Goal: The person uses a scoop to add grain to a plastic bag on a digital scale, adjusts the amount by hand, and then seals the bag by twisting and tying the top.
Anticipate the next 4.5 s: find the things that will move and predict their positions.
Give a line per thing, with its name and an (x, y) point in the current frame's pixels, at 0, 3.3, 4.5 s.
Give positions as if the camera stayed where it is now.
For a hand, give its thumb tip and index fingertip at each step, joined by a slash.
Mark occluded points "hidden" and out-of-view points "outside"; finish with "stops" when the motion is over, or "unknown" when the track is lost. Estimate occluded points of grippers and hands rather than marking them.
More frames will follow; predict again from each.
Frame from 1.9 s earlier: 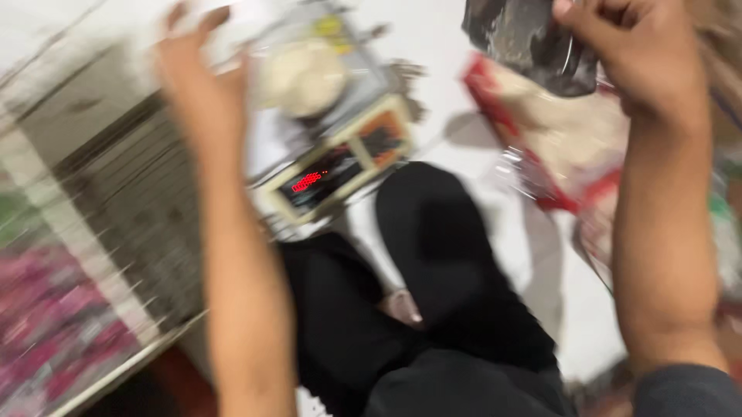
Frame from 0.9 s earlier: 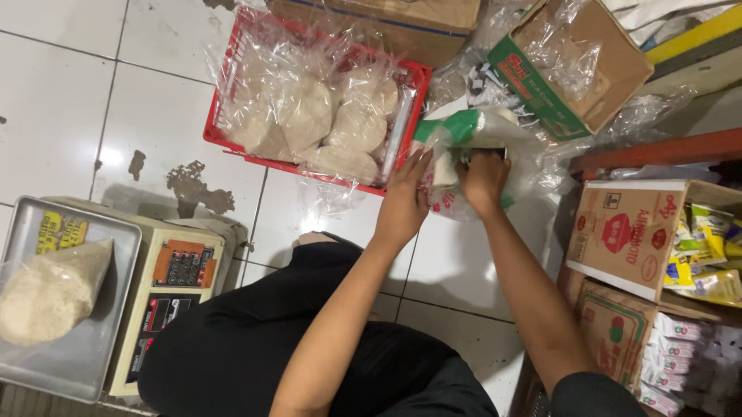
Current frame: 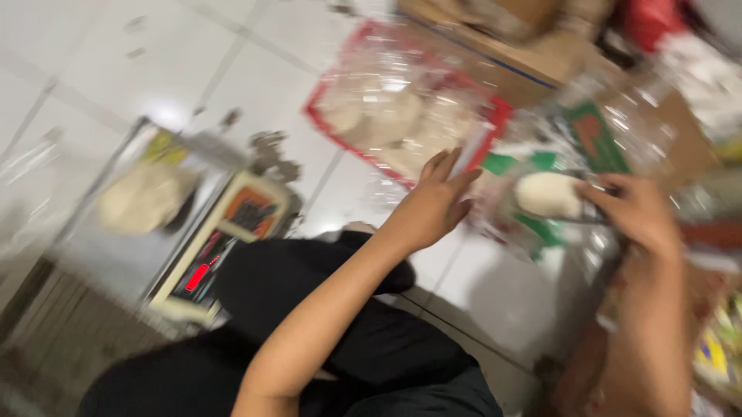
metal scoop: (556, 197) (276, 93) (544, 214)
left hand: (465, 207)/(476, 170) (87, 197)/(40, 170) (496, 210)/(505, 184)
right hand: (581, 190)/(587, 191) (291, 58)/(296, 61) (551, 207)/(567, 209)

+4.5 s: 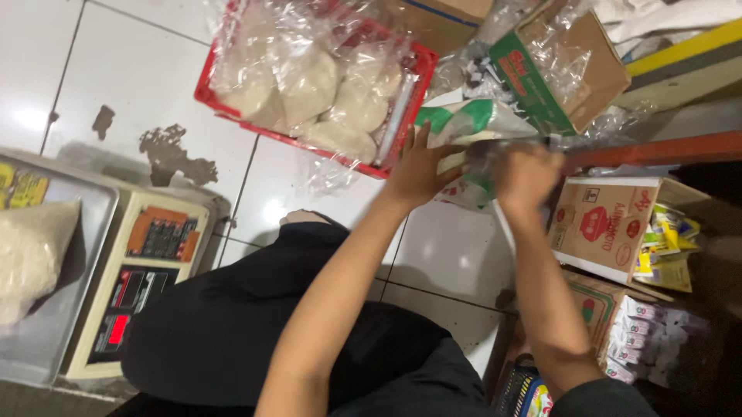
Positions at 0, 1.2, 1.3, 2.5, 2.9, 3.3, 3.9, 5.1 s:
metal scoop: (493, 158) (498, 136) (502, 124) outside outside outside outside (231, 60)
clear plastic bag of grain: (26, 257) (26, 257) (26, 257) outside outside outside outside outside
left hand: (447, 166)/(452, 137) (396, 164)/(401, 116) (333, 155)/(326, 107) outside outside outside outside outside
right hand: (499, 149)/(514, 149) (515, 124)/(523, 130) (522, 110)/(532, 116) outside outside outside outside (247, 59)/(263, 67)

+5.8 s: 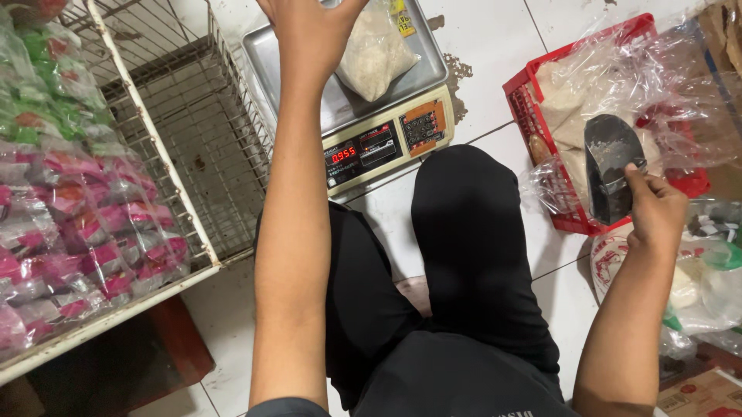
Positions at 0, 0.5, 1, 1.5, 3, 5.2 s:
metal scoop: (613, 164) (631, 159) (667, 157) (500, 17) (387, 10) hidden
clear plastic bag of grain: (376, 52) (376, 52) (376, 52) (376, 52) (311, 52) (337, 56)
right hand: (632, 168)/(627, 174) (652, 169)/(648, 173) (679, 167)/(672, 177) (520, 12)/(559, 33) outside/(406, 1) unknown

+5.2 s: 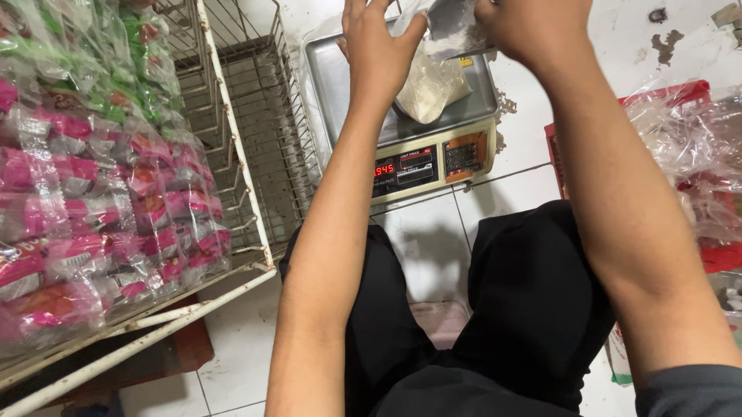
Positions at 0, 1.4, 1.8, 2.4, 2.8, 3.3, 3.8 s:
metal scoop: hidden hidden hidden (584, 55) (739, 239) (677, 202) (624, 185)
clear plastic bag of grain: (431, 81) (431, 85) (432, 84) (435, 77) (436, 74) (442, 90) (465, 104)
left hand: (421, 21)/outside (422, 19)/outside (422, 21)/outside (413, 15)/outside (395, 9)/outside outside (475, 39)/outside

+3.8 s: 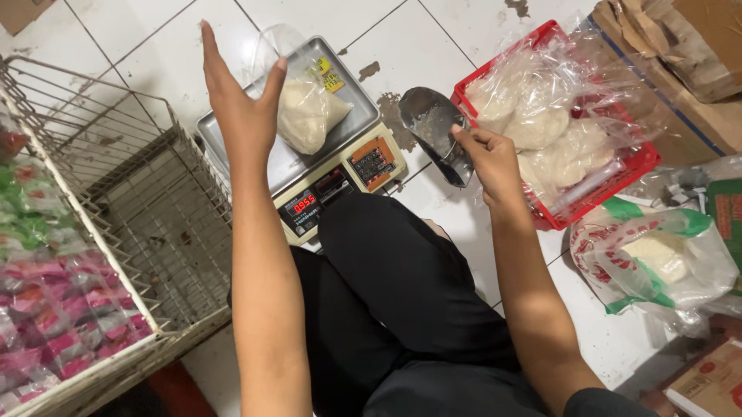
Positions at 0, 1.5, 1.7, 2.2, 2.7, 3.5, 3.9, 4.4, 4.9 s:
metal scoop: (438, 133) (661, 277) hidden hidden hidden hidden hidden hidden hidden
clear plastic bag of grain: (306, 110) (306, 110) (306, 110) (283, 120) (301, 115) stops
digital scale with steel tray: (304, 144) (304, 144) (304, 144) (304, 144) (294, 148) (294, 140) (288, 138) stops
left hand: (285, 62)/(199, 22) (381, 83)/(356, 34) (284, 96)/(219, 66) (251, 82)/(246, 75) (250, 174)/(219, 185) (263, 170)/(232, 170) (259, 171)/(227, 173) (238, 175)/(213, 178) (244, 177)/(217, 179)
right hand: (457, 130)/(453, 144) (413, 107)/(417, 72) (315, 95)/(340, 66) (315, 42)/(320, 61) (376, 96)/(384, 109) (364, 99)/(359, 103) (345, 93)/(348, 95) (355, 82)/(349, 89) (350, 79)/(343, 84)

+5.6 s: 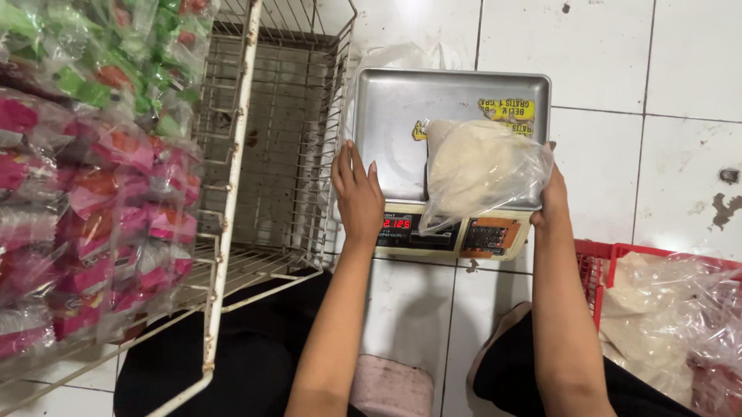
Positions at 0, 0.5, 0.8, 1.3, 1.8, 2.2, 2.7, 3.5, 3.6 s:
clear plastic bag of grain: (478, 168) (478, 168) (496, 154) (488, 151) (495, 142) (488, 153) (487, 146) stops
digital scale with steel tray: (450, 164) (469, 222) stops
left hand: (376, 165)/(352, 142) (476, 234)/(442, 140) (487, 159)/(491, 139) (468, 75)/(480, 70) (490, 72)/(496, 54) (452, 74)/(464, 60) (451, 62)/(466, 47) (483, 75)/(501, 69) (498, 78)/(516, 73)
right hand: (547, 147)/(525, 145) (598, 157)/(563, 154) (532, 176)/(541, 161) (628, 148)/(628, 137) (626, 130)/(619, 123) (626, 134)/(617, 150) (620, 140)/(593, 129) (485, 170)/(529, 84) (499, 127)/(501, 95)

